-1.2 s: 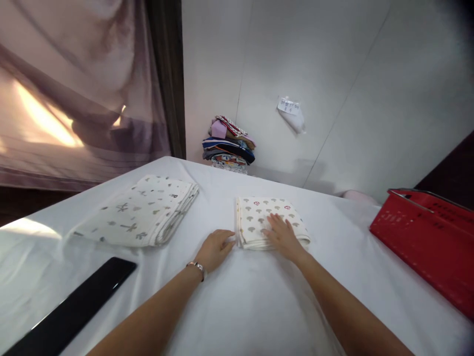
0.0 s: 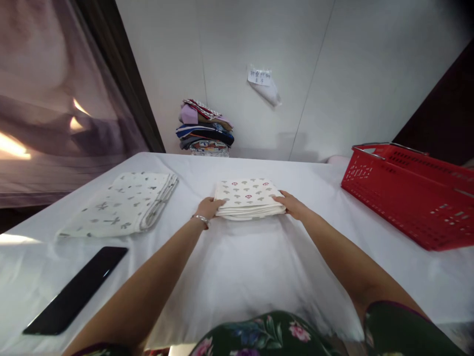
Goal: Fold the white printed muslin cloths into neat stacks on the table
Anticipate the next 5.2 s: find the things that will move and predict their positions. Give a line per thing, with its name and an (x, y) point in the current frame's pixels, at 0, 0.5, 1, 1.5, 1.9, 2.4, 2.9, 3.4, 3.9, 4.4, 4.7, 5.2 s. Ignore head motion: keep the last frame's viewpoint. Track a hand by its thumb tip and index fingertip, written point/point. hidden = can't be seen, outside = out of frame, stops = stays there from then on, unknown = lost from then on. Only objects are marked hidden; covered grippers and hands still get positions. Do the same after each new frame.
white mushroom-print muslin cloth: (248, 197) (246, 205) (247, 204) (246, 204) (245, 205) (246, 207) (245, 207) (243, 207) (241, 206) (240, 207) (240, 209) (237, 210)
left hand: (227, 202)/(222, 204) (218, 211)/(208, 206) (240, 225)/(240, 217) (240, 218)/(239, 219) (240, 225)/(240, 221) (217, 224)/(220, 222) (212, 224)/(217, 219) (213, 227)/(215, 220) (226, 226)/(227, 226) (226, 220)/(225, 225) stops
right hand: (273, 198)/(275, 193) (284, 210)/(283, 208) (278, 226)/(279, 217) (275, 223)/(272, 217) (281, 224)/(276, 213) (280, 225)/(276, 222) (279, 226)/(274, 221) (277, 229)/(273, 222) (259, 217)/(258, 222) (236, 206)/(236, 211) (223, 188)/(222, 190) (215, 185)/(223, 189)

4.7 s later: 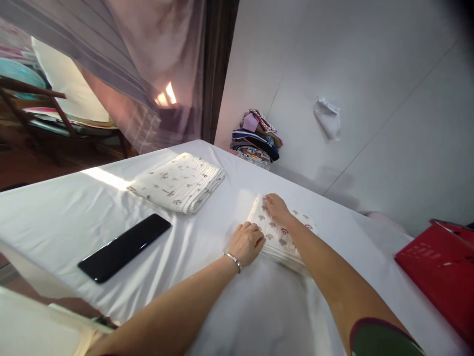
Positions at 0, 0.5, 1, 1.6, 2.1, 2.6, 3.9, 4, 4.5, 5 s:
left hand: (265, 238)/(263, 243) (265, 239)/(262, 245) (264, 237)/(263, 244) (264, 238)/(263, 242) (264, 238)/(263, 240) (250, 227)/(249, 224) (248, 235)/(246, 235) (247, 235)/(247, 233) (247, 228)/(247, 223) (251, 233)/(247, 236)
right hand: (266, 201)/(263, 202) (258, 194)/(263, 201) (257, 192)/(263, 202) (258, 194)/(260, 192) (259, 199)/(261, 193) (260, 208)/(260, 200) (257, 235)/(252, 234) (256, 236)/(251, 236) (255, 236)/(252, 236) (262, 231)/(258, 234)

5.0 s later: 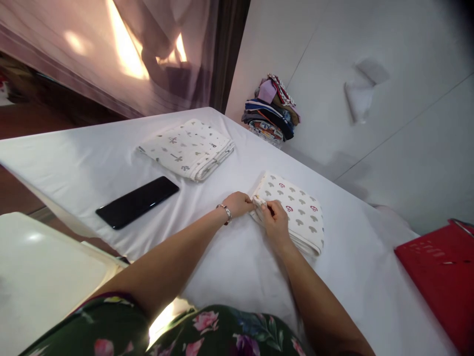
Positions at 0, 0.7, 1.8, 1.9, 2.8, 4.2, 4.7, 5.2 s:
white mushroom-print muslin cloth: (287, 210) (288, 210) (287, 208) (290, 208) (285, 208) (288, 207) (271, 204) (275, 208)
left hand: (255, 207)/(250, 209) (254, 206)/(252, 207) (258, 200)/(254, 205) (261, 202)/(256, 207) (259, 205)/(256, 208) (264, 198)/(255, 184) (250, 186)/(243, 175) (253, 183)/(248, 170)
right hand: (266, 206)/(262, 208) (265, 208)/(262, 207) (320, 199)/(317, 197) unknown

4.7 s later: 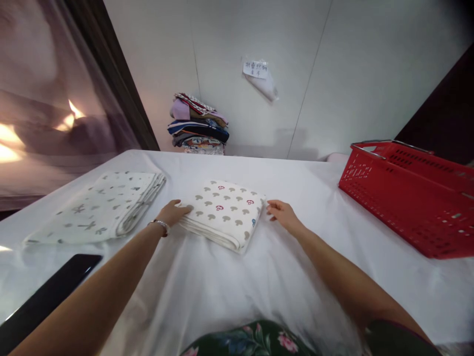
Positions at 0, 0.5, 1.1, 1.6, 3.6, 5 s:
white mushroom-print muslin cloth: (223, 212) (225, 215) (242, 202) (243, 198) (245, 200) (244, 202)
left hand: (190, 209)/(182, 202) (193, 204)/(185, 195) (210, 185)/(202, 185) (223, 229)/(223, 231) (215, 184)/(209, 188) (234, 222)/(234, 205)
right hand: (267, 209)/(266, 204) (255, 199)/(257, 199) (270, 201)/(270, 193) (233, 234)/(231, 225) (239, 237)/(227, 229) (270, 197)/(271, 194)

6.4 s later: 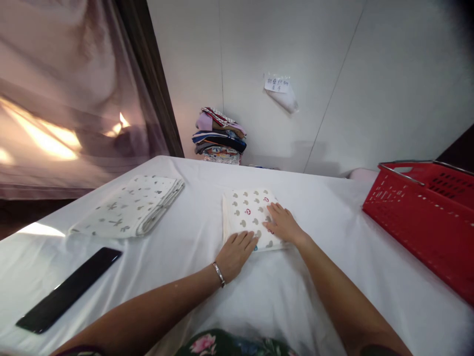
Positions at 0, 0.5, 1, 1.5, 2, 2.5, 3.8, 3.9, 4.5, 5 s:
left hand: (243, 250)/(259, 240) (233, 230)/(235, 228) (238, 220)/(232, 223) (233, 221)/(228, 223) (235, 220)/(227, 230) (232, 246)/(224, 252) (230, 238)/(227, 244) stops
right hand: (266, 222)/(267, 207) (263, 221)/(265, 211) (257, 228)/(257, 217) (255, 227)/(255, 215) (253, 228)/(252, 217) (251, 236)/(249, 229) (237, 211)/(233, 204) (236, 202)/(232, 197) (228, 194)/(226, 196) (228, 195)/(224, 195)

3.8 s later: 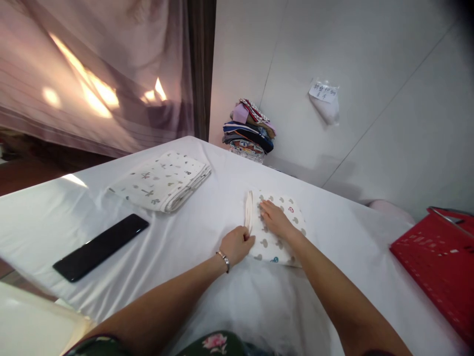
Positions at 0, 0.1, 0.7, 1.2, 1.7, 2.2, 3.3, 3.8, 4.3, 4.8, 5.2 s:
white mushroom-print muslin cloth: (275, 227) (274, 228) (272, 229) (272, 229) (272, 229) (273, 225) (273, 225) (278, 228) (269, 231) stops
left hand: (252, 238)/(247, 243) (252, 238)/(248, 243) (252, 239)/(249, 244) (251, 239)/(249, 244) (251, 238)/(248, 244) (252, 237)/(249, 234) (253, 236)/(247, 221) (256, 235)/(247, 220) (244, 228)/(237, 214) unknown
right hand: (263, 212)/(258, 204) (262, 203)/(258, 196) (253, 192)/(250, 193) (252, 193)/(247, 191) (253, 193)/(250, 193) (260, 193)/(256, 190) (297, 223)/(301, 215) (304, 238)/(312, 232) (292, 251)/(297, 241) (237, 249)/(240, 233) (248, 243)/(245, 238)

